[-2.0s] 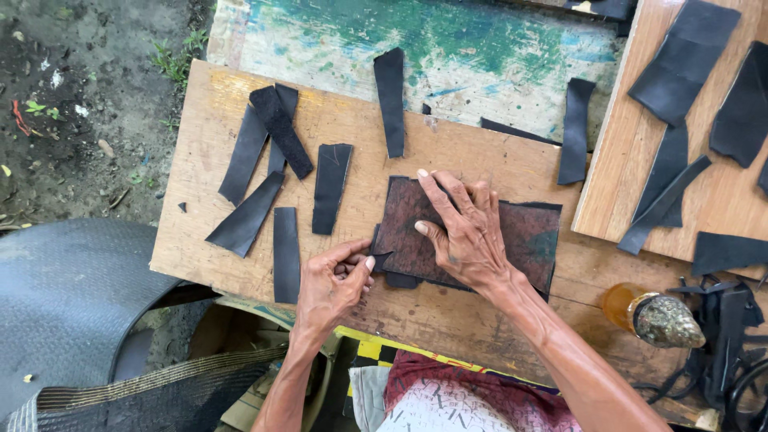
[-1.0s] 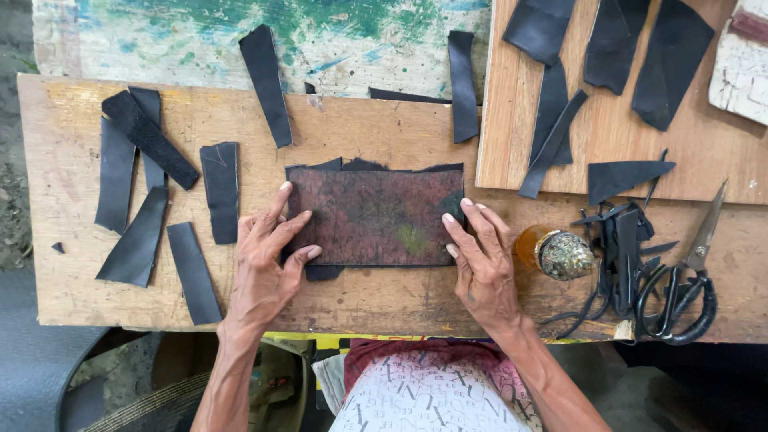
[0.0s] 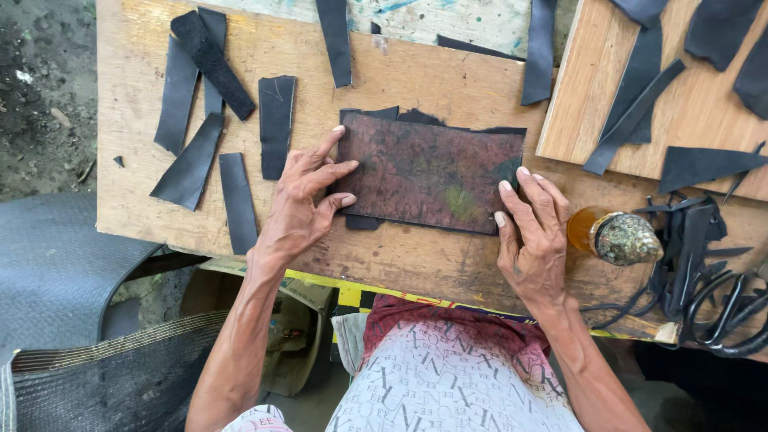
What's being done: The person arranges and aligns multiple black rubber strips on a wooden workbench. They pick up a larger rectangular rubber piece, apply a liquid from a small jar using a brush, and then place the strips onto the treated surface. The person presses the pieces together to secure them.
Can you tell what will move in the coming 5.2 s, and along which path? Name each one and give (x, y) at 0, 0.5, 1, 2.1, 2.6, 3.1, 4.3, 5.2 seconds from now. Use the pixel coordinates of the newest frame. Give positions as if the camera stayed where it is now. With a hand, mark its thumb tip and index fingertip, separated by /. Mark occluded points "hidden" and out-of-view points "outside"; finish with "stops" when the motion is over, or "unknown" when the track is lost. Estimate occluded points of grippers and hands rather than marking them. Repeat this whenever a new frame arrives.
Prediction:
left hand: (350, 203)/(354, 165) (346, 199)/(356, 166) (343, 194)/(356, 158) (328, 205)/(318, 191) (326, 203)/(323, 188) (326, 205)/(327, 184) (324, 201)/(327, 178) (334, 188)/(333, 162)
right hand: (502, 215)/(502, 186) (486, 204)/(505, 180) (410, 176)/(411, 133) (376, 157)/(375, 113) (377, 165)/(367, 126) (382, 161)/(370, 124) (369, 176)/(365, 124) (365, 178)/(367, 124)

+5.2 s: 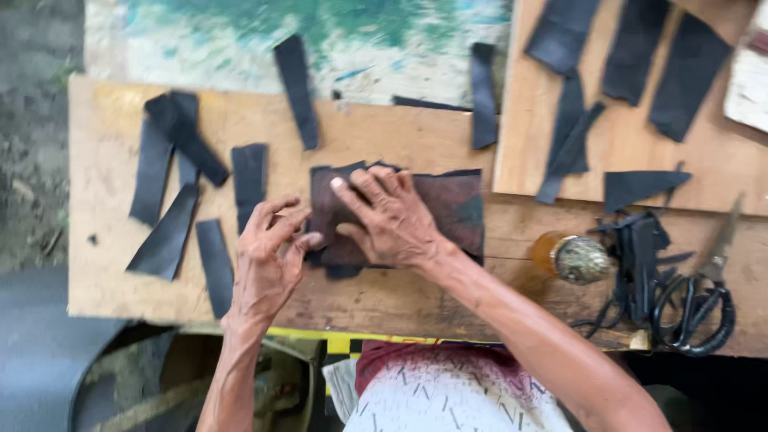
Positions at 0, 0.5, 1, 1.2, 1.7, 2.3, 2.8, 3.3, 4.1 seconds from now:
left hand: (316, 245)/(314, 221) (332, 247)/(327, 205) (309, 252)/(323, 208) (315, 248)/(326, 199) (315, 251)/(324, 204) (358, 240)/(361, 195) (342, 237)/(328, 183) (312, 262)/(304, 250) (331, 271)/(325, 227)
right hand: (345, 233)/(343, 186) (462, 242)/(458, 218) (479, 265)/(476, 229) (477, 256)/(474, 220) (476, 255)/(471, 219) (450, 246)/(462, 205) (366, 233)/(356, 187) (354, 226)/(351, 193) (366, 215)/(357, 191)

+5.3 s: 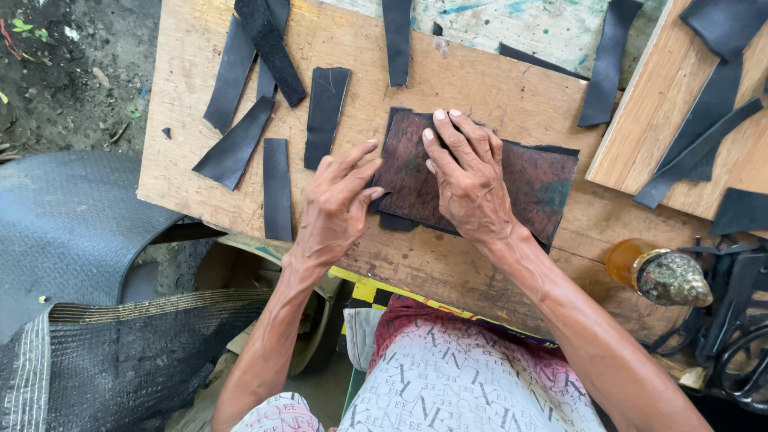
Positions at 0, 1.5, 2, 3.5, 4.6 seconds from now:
left hand: (377, 194)/(378, 159) (455, 219)/(494, 172) (451, 212)/(492, 168) (458, 217)/(495, 166) (372, 204)/(362, 185)
right hand: (434, 164)/(429, 135) (496, 248)/(562, 198) (538, 239)/(557, 209) (528, 220)/(541, 196) (441, 178)/(421, 137)

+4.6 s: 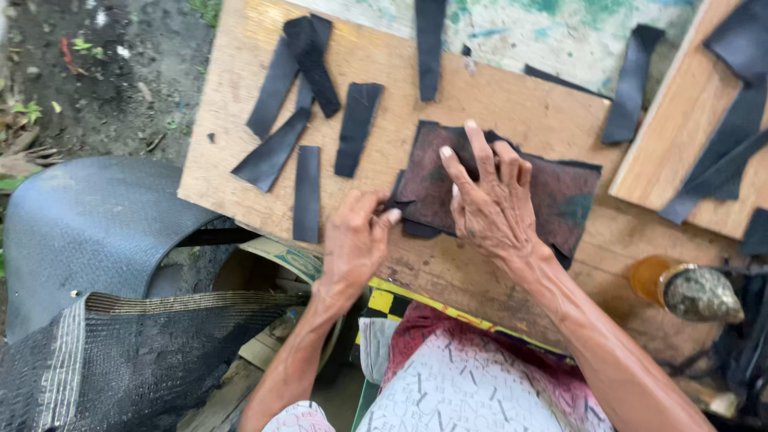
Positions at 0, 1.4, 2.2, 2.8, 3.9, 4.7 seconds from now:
left hand: (395, 214)/(387, 195) (405, 183)/(411, 158) (452, 205)/(495, 183) (473, 206)/(525, 179) (477, 211)/(521, 182) (467, 223)/(501, 174)
right hand: (463, 191)/(446, 152) (452, 192)/(450, 148) (514, 174)/(504, 151) (583, 264)/(629, 217) (534, 256)/(552, 235) (526, 254)/(549, 229)

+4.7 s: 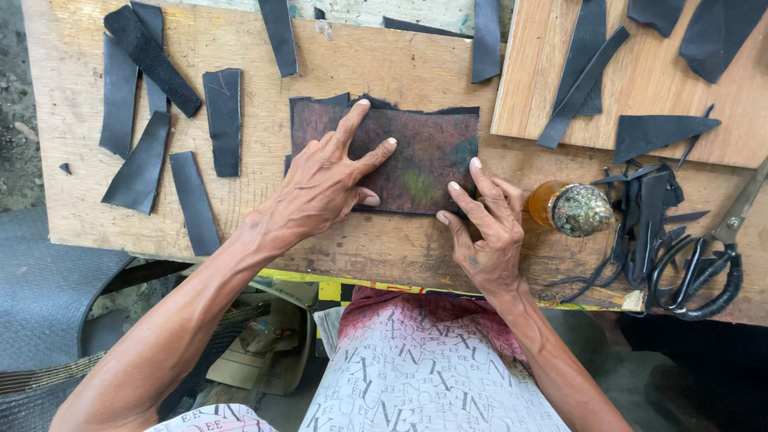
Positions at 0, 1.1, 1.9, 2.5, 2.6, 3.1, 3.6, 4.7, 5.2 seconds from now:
left hand: (375, 202)/(392, 144) (418, 198)/(455, 150) (385, 178)/(407, 103) (266, 176)/(244, 110) (274, 173)/(257, 105) (276, 175)/(278, 99) (261, 170)/(254, 99) (318, 178)/(322, 115) (341, 286)/(371, 243)
right hand: (440, 218)/(451, 188) (489, 218)/(506, 170) (397, 184)/(402, 139) (384, 191)/(366, 129) (383, 191)/(366, 129) (381, 190)/(367, 130) (381, 189)/(366, 129) (380, 178)/(386, 119) (391, 182)/(402, 129)

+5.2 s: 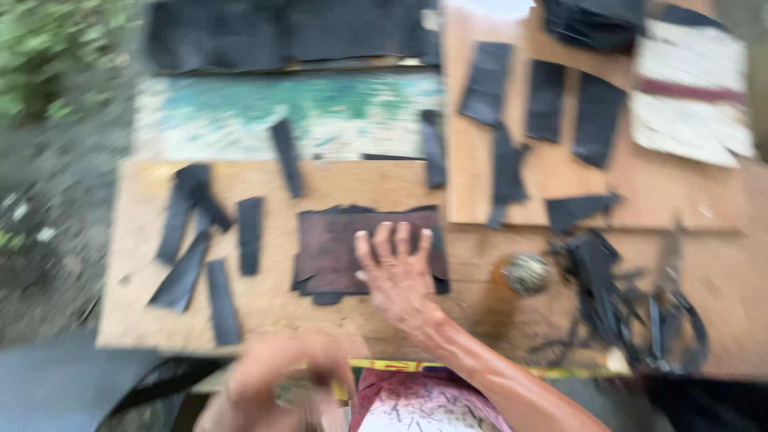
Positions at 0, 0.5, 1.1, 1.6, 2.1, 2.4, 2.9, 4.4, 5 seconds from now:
matte black rubber strip: (204, 198) (204, 198) (204, 198) (190, 217) (170, 227) (206, 254) stops
left hand: (316, 343)/(334, 301) outside/(305, 426) (211, 388)/(222, 363) (203, 221)/(176, 231) (174, 230)/(162, 226) (207, 261)/(188, 253) (202, 275)/(182, 269) (229, 260)/(225, 276) (257, 299)/(252, 287)
right hand: (360, 275)/(362, 233) (355, 286)/(349, 246) (357, 290)/(352, 252) (351, 287)/(347, 246) (352, 284)/(347, 242) (351, 284)/(348, 242) (349, 286)/(346, 245) (377, 356)/(383, 359) (331, 268)/(321, 255)

